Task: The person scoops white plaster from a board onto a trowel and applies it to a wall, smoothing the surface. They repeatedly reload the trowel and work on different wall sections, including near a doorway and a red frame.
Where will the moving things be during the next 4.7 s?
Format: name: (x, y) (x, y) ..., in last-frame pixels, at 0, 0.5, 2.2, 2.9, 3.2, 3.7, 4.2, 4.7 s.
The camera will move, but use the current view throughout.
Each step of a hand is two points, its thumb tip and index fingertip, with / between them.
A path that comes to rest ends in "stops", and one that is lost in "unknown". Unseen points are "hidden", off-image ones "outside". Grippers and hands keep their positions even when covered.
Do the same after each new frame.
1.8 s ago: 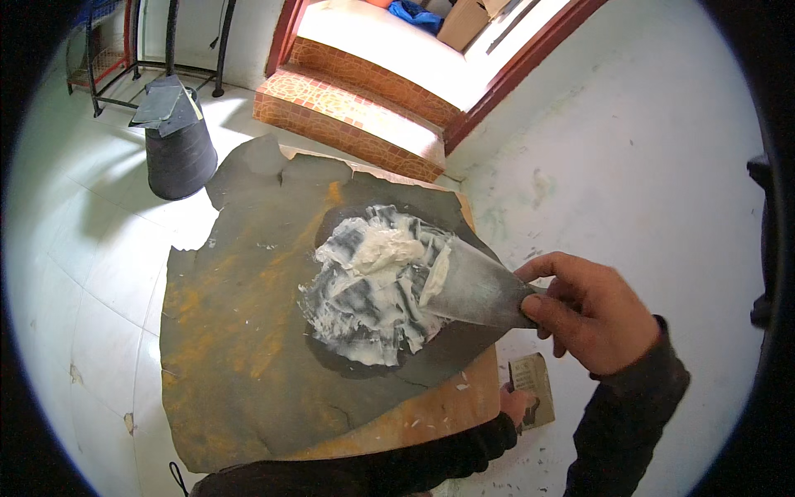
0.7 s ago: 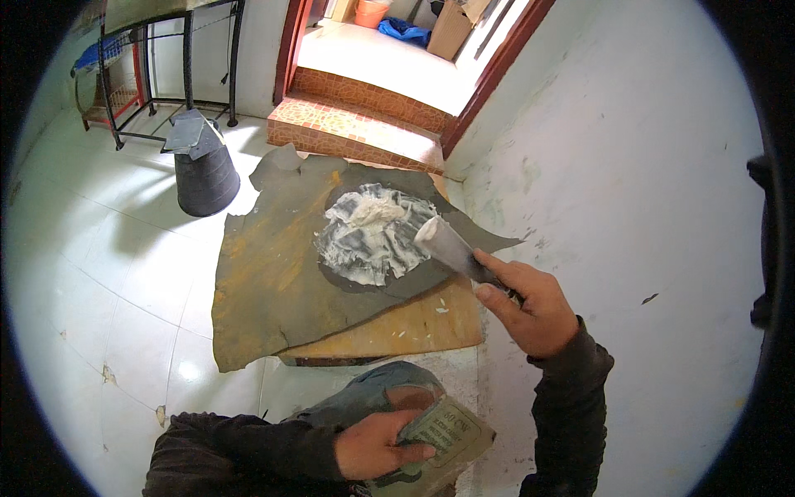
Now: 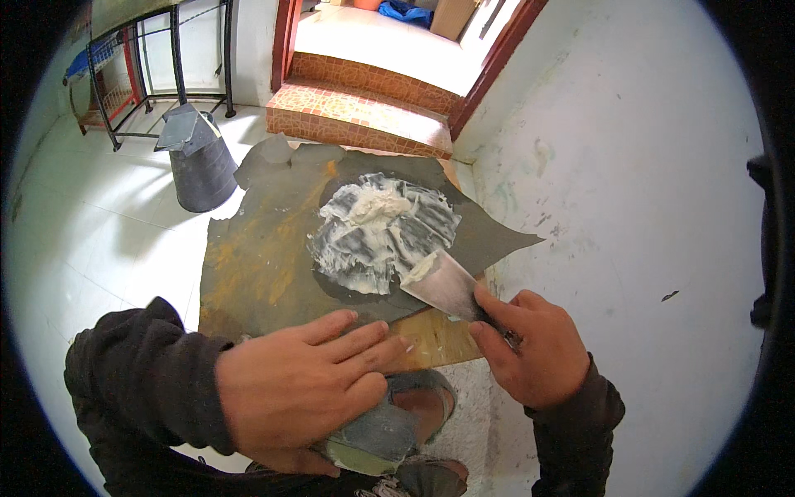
putty knife with yellow handle: (468, 302) (463, 307) (466, 277) (577, 413) (597, 457) (567, 451) (561, 434) (568, 428)
folded green sandpaper sheet: (369, 435) (387, 416) (392, 395) (485, 416) (562, 414) (562, 395) (554, 383) (551, 383)
left hand: (342, 453)/(376, 379) (358, 444)/(375, 373) (370, 428)/(386, 351) (491, 423)/(497, 385) (563, 416)/(570, 398) (563, 397)/(566, 384) (555, 384)/(558, 375) (556, 383)/(558, 374)
right hand: (482, 332)/(484, 295) (480, 337)/(483, 305) (464, 314)/(478, 263) (570, 442)/(568, 392) (582, 459)/(605, 451) (558, 468)/(570, 453) (554, 455)/(564, 438) (556, 447)/(569, 429)

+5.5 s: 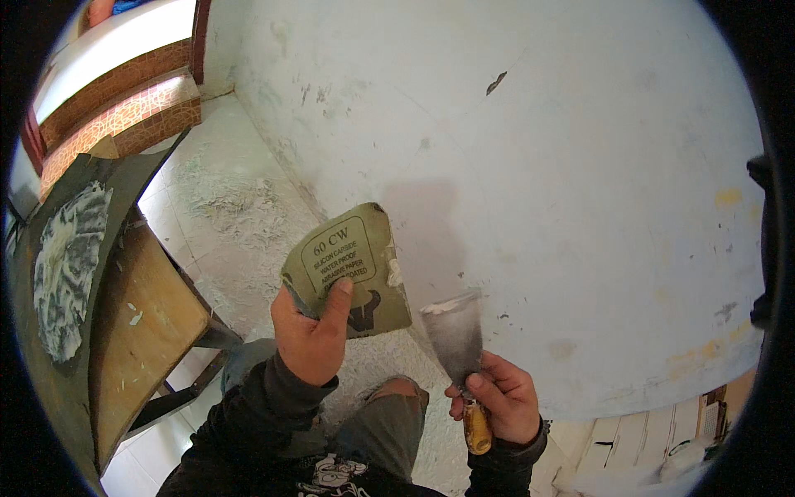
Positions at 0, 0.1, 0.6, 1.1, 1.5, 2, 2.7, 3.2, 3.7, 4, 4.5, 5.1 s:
putty knife with yellow handle: (463, 370) (458, 370) (440, 342) (430, 343) (427, 342) (431, 329) (429, 370) (449, 362) (458, 363) (452, 360) (454, 349) (405, 327)
folded green sandpaper sheet: (349, 271) (350, 271) (347, 278) (340, 279) (339, 278) (337, 279) (338, 266) (366, 308) (368, 314) (359, 308) (338, 272) (326, 271)
left hand: (347, 280)/(345, 266) (349, 283)/(346, 266) (347, 280)/(349, 265) (344, 281)/(348, 266) (342, 281)/(342, 264) (343, 279)/(346, 263) (335, 282)/(328, 260) (357, 308)/(360, 287) (352, 314)/(360, 295) (346, 308)/(350, 289) (340, 288)/(330, 262) (338, 288)/(326, 263)
right hand: (474, 378)/(462, 353) (468, 379)/(456, 355) (438, 366)/(440, 343) (438, 370)/(436, 346) (434, 374)/(434, 349) (439, 361)/(439, 336) (440, 373)/(427, 367) (468, 364)/(447, 355) (478, 364)/(454, 348) (473, 363)/(446, 346) (467, 359)/(449, 337) (417, 335)/(398, 318)

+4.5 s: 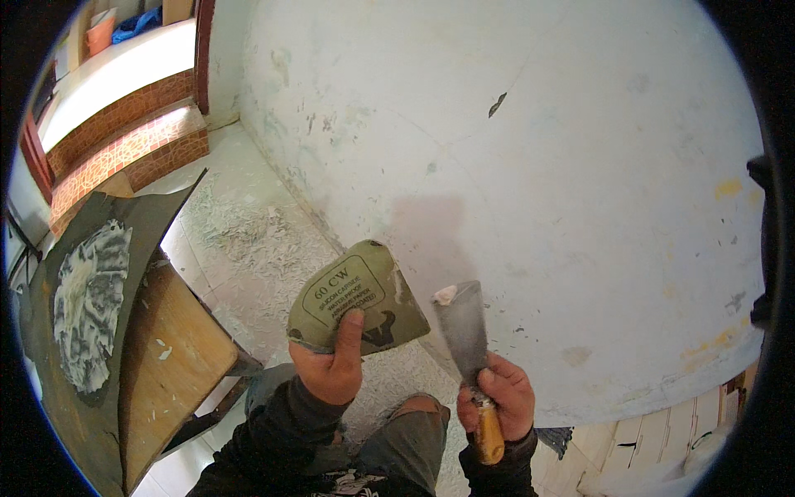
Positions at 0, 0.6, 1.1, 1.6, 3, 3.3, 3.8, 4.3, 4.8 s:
putty knife with yellow handle: (472, 367) (424, 349) (497, 271) (513, 163) (507, 139) (515, 144) (517, 142) (522, 150) (512, 135)
folded green sandpaper sheet: (358, 302) (346, 302) (327, 265) (332, 251) (332, 254) (331, 253) (333, 254) (334, 254) (342, 256)
left hand: (360, 317)/(349, 293) (359, 317)/(345, 294) (324, 267)/(306, 255) (323, 253)/(306, 247) (322, 254)/(307, 247) (321, 255)/(308, 247) (325, 256)/(310, 247) stops
right hand: (485, 375)/(466, 356) (436, 356)/(417, 341) (517, 267)/(491, 258) (514, 191)/(520, 156) (518, 178)/(516, 138) (528, 185)/(527, 146) (535, 172)/(527, 140) (545, 188)/(534, 151) (528, 175)/(521, 134)

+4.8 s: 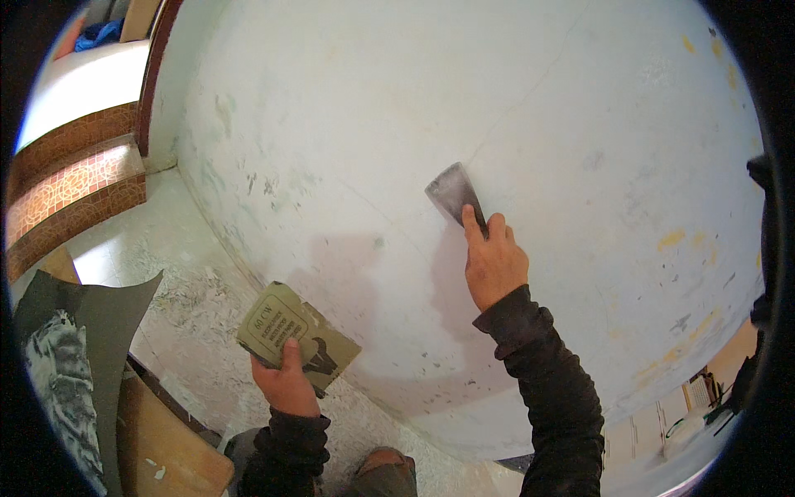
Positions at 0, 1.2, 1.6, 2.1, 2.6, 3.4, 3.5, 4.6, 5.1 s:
putty knife with yellow handle: (465, 210) (454, 225) (456, 253) (444, 211) (415, 257) (424, 249) (422, 257) (445, 208) (409, 238)
left hand: (288, 340)/(269, 329) (298, 344)/(282, 333) stops
right hand: (479, 248)/(474, 209) (463, 261)/(459, 226) (460, 287)/(462, 250) (429, 233)/(448, 211) (402, 271)/(423, 253) (407, 261)/(430, 243) (409, 267)/(431, 250) (428, 222)/(452, 204) (389, 249)/(410, 238)

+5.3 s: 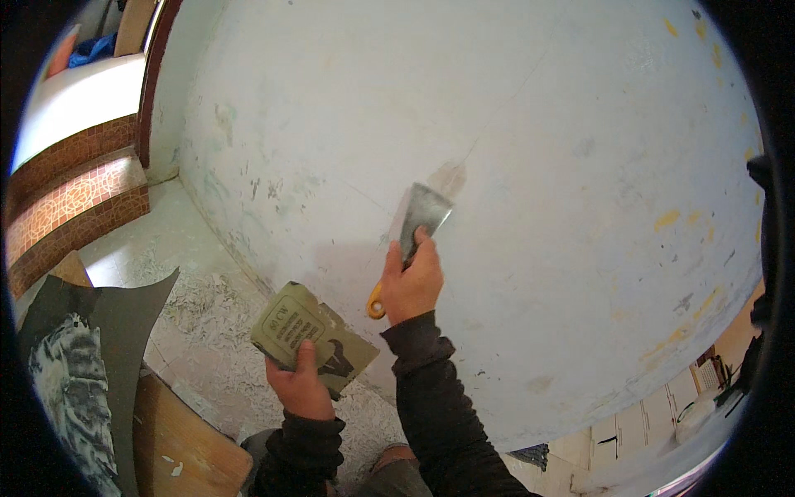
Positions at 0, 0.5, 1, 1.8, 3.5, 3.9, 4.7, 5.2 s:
putty knife with yellow handle: (415, 236) (416, 230) (433, 250) (474, 208) (441, 204) (417, 218) (400, 231) (422, 292)
right hand: (397, 243)/(420, 230) (400, 241)/(421, 226) (441, 274)/(442, 246) (495, 243)/(483, 212) (425, 216)/(444, 208) (396, 222)/(417, 218) (388, 227)/(411, 225) (430, 293)/(419, 276)

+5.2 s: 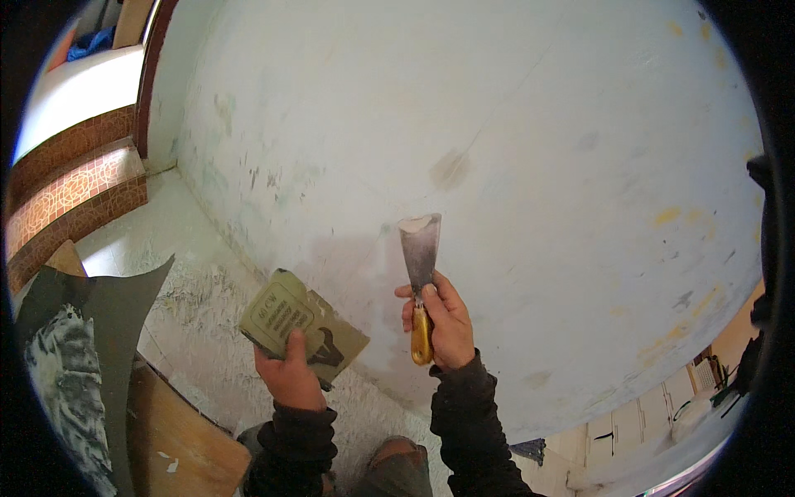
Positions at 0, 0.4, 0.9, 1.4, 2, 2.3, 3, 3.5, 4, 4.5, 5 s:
putty knife with yellow handle: (421, 283) (433, 295) (459, 234) (473, 199) (473, 196) (478, 199) (464, 186) (475, 201) (466, 196) (472, 199) (462, 191)
right hand: (429, 285)/(418, 267) (451, 297)/(428, 283) (460, 260)/(467, 232) (483, 223)/(484, 196) (485, 219)/(483, 193) (502, 232)/(488, 200) (483, 217)/(473, 187) (495, 228)/(486, 200) (483, 232)/(477, 197) (487, 232)/(483, 199) (481, 230)/(472, 193)

